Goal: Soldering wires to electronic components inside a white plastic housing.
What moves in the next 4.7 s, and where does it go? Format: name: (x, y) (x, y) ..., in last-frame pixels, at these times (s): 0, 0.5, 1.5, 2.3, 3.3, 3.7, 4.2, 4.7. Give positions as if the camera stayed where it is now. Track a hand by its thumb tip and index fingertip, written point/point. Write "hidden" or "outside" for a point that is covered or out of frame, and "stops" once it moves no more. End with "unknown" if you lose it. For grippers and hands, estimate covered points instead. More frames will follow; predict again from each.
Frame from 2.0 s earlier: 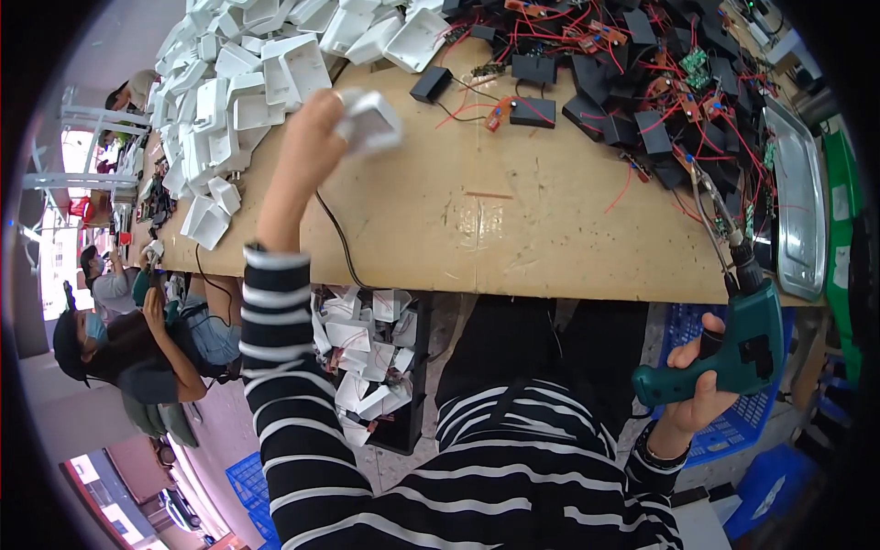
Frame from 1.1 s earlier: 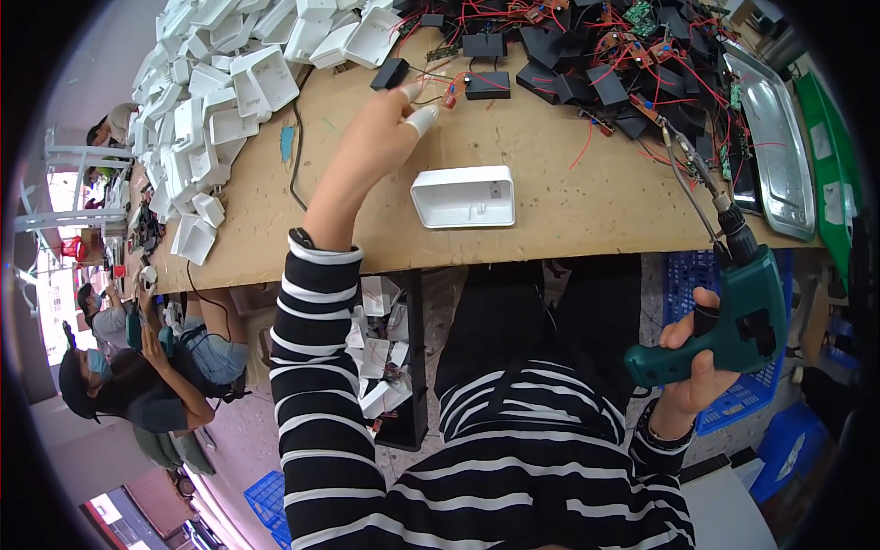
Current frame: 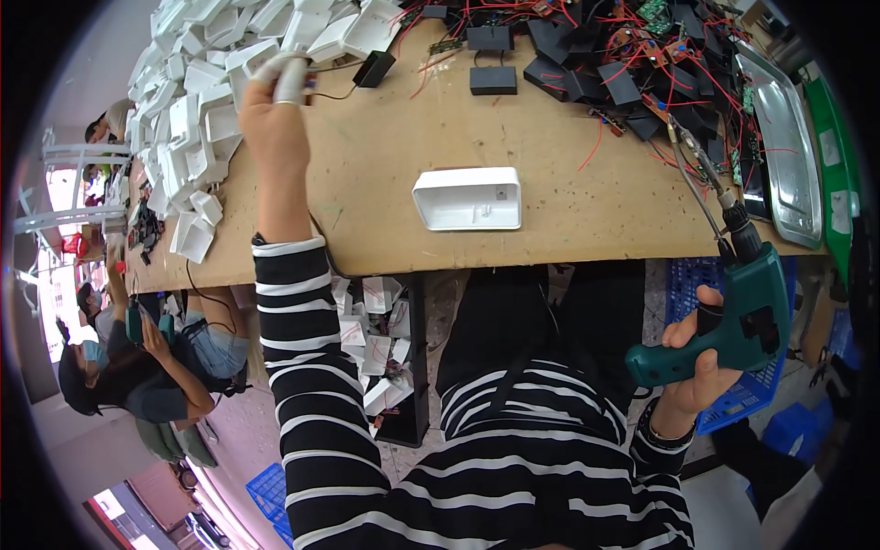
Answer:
teal soldering gun: (749, 305) (733, 307) (599, 228) (615, 227) (606, 208) (666, 348) (631, 357) (628, 337)
white plastic housing: (467, 199) (467, 199) (467, 199) (467, 199) (485, 196) (487, 195) stops
black box wired to a small circuit board: (373, 70) (371, 113) (373, 227) (373, 216) (364, 205) stops
left hand: (296, 63)/(298, 57) (332, 163)/(329, 149) (477, 282)/(477, 270) (492, 259)/(490, 245) (477, 213)/(473, 200) (480, 215)/(468, 207) (483, 208)/(470, 206) (482, 205)/(471, 201)
right hand: (711, 353)/(739, 282) (695, 361)/(718, 282) (532, 280)/(563, 215) (542, 261)/(570, 212) (555, 244)/(591, 184) (603, 370)/(648, 308) (576, 396)/(593, 342) (573, 381)/(589, 328)

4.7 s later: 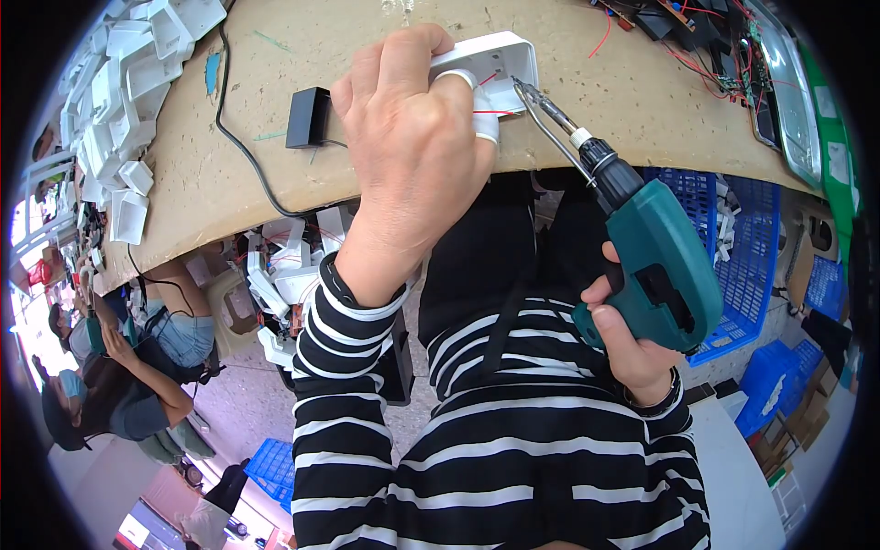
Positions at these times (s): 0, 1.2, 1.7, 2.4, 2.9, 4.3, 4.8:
teal soldering gun: (659, 261) (655, 236) (659, 231) (665, 237) (666, 236) (715, 274) (714, 269)
right hand: (593, 318)/(613, 251) (595, 301)/(620, 237) (603, 296)/(626, 235) (605, 298)/(644, 218) (605, 301)/(643, 220) (646, 322)/(702, 236) (643, 323)/(700, 233)

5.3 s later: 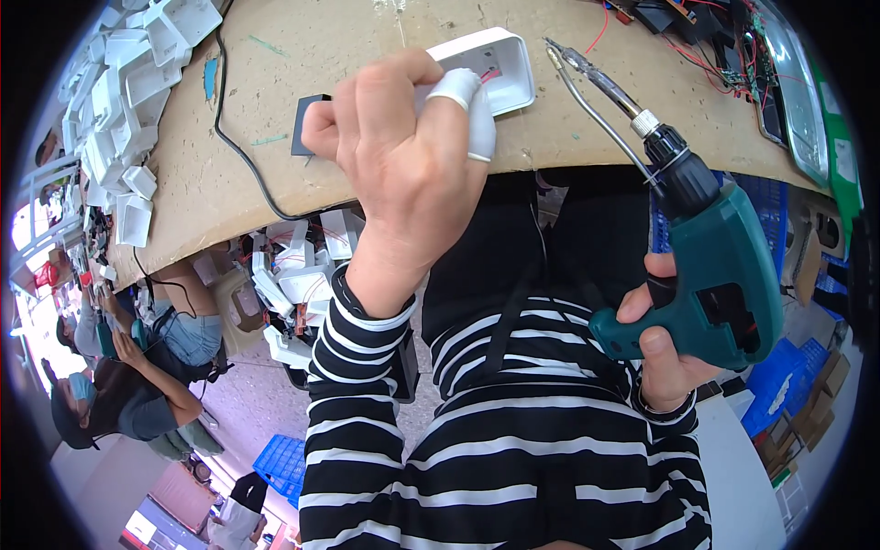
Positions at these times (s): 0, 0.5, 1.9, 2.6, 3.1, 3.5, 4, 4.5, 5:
teal soldering gun: (720, 275) (692, 270) (671, 223) (672, 226) (671, 224) (669, 224) (671, 232) (663, 237) (662, 253)
left hand: (464, 107)/(451, 99) (461, 90)/(451, 88) (461, 82)/(454, 80) (464, 80)/(454, 79) (462, 80)/(455, 82) (465, 80)/(455, 80) (465, 80)/(457, 78) (474, 81)/(464, 81) (452, 89)/(440, 78)
right hand: (645, 331)/(702, 241) (620, 328)/(666, 237) (615, 285)/(628, 228) (611, 298)/(639, 224) (609, 292)/(639, 218) (607, 293)/(630, 223) (610, 299)/(637, 214) (603, 302)/(634, 218) (600, 312)/(614, 268)

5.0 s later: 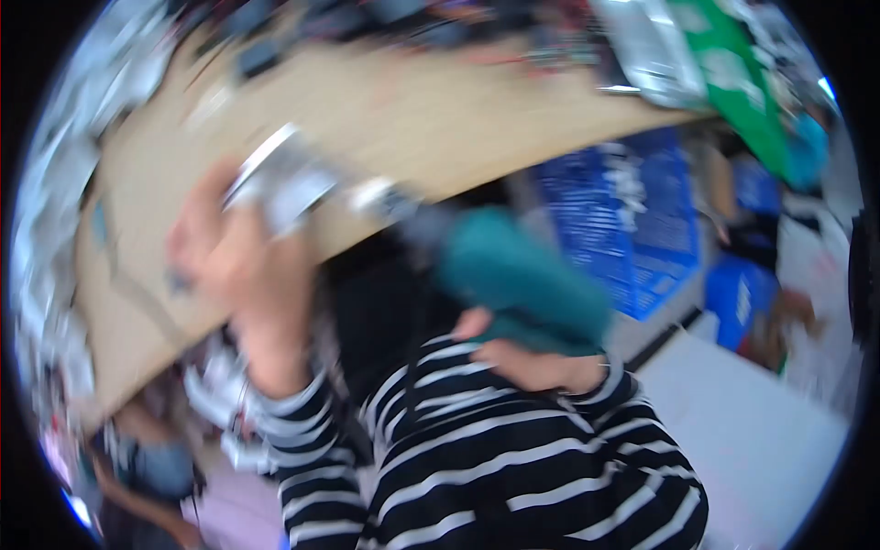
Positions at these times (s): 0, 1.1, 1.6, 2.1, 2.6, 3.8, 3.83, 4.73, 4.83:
teal soldering gun: (516, 275) (605, 256) (636, 263) (601, 215) (577, 226) (616, 204) (625, 209) (575, 209) (563, 213)
white plastic housing: (283, 179) (289, 193) (144, 233) (188, 476) hidden hidden hidden hidden hidden
black box wired to a small circuit board: (179, 279) (179, 275) (152, 315) hidden hidden hidden hidden hidden hidden
white plastic housing: hidden hidden hidden hidden hidden (168, 185) (185, 171) (245, 131) (245, 131)
left hand: (280, 199)/(266, 194) (307, 241)/(223, 190) (170, 275)/(112, 250) (207, 491)/(188, 479) (268, 467)/(269, 462) (237, 189)/(188, 170) (255, 177)/(208, 154) (178, 65)/(178, 51) (189, 64)/(183, 55)
right hand: (473, 349)/(469, 308) (554, 326)/(578, 225) (579, 319)/(595, 228) (566, 279)/(568, 187) (539, 288)/(536, 190) (564, 279)/(578, 172) (570, 282)/(586, 175) (535, 284)/(557, 203) (525, 279)/(548, 209)

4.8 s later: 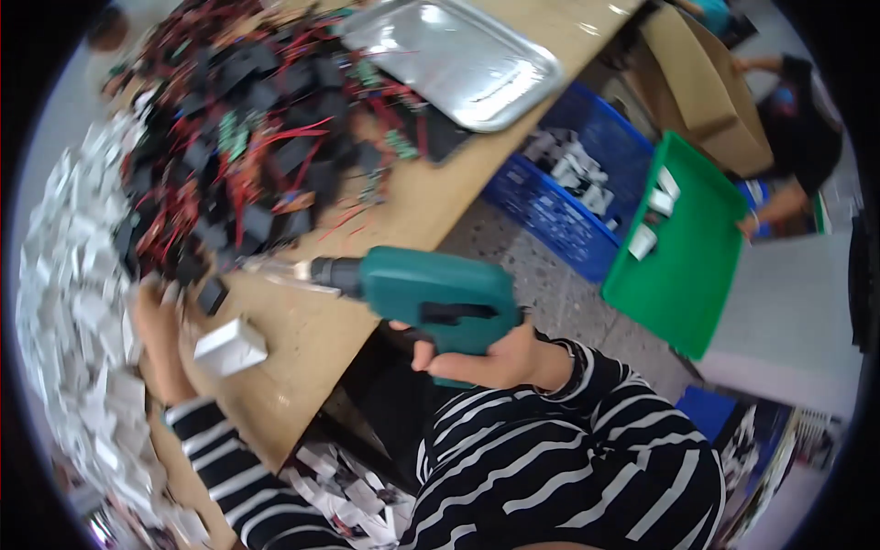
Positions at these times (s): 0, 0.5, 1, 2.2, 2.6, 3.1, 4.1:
teal soldering gun: (437, 300) (478, 269) (471, 270) (245, 394) (256, 383) (294, 397) (263, 391)
black box wired to a small circuit board: hidden (113, 349) (184, 392) (264, 413) (270, 421) (303, 455) (231, 462)
left hand: (169, 286)/(161, 280) (104, 416)/(101, 402) (221, 425)/(220, 407) (278, 471)/(272, 420) (294, 470)/(249, 440) (286, 476)/(281, 432) (291, 463)/(241, 461)
right hand: (428, 365)/(423, 304) (456, 344)/(446, 276) (464, 343)/(443, 260) (283, 429)/(246, 392) (288, 425)/(258, 385) (318, 447)/(291, 432) (315, 456)/(255, 389)

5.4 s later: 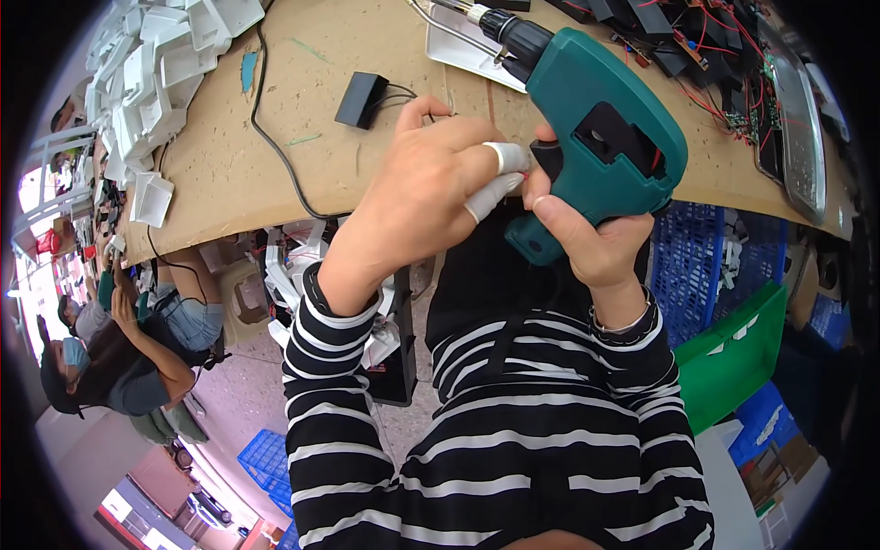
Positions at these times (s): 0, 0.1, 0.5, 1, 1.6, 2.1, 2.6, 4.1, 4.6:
teal soldering gun: (602, 131) (619, 125) (661, 137) (646, 143) (651, 160) (644, 161) (730, 166) (660, 95) (607, 67)
black box wired to a small circuit board: (362, 100) (365, 100) (360, 103) (359, 108) (362, 111) (363, 113) (323, 97) (329, 95) (350, 79)
left hand: (500, 181)/(509, 160) (502, 175)/(509, 156) (501, 166)/(510, 147) (506, 182)/(513, 165) (510, 182)/(513, 166) (505, 193)/(510, 179) (469, 129)/(466, 109) (465, 168)/(458, 135) (421, 132)/(431, 93)
right hand: (544, 199)/(563, 123) (558, 190)/(588, 115) (574, 192)/(618, 125) (550, 190)/(579, 125) (562, 194)/(579, 153) (546, 206)/(562, 175) (641, 216)/(694, 117) (624, 134)/(621, 60) (557, 115)/(561, 63)

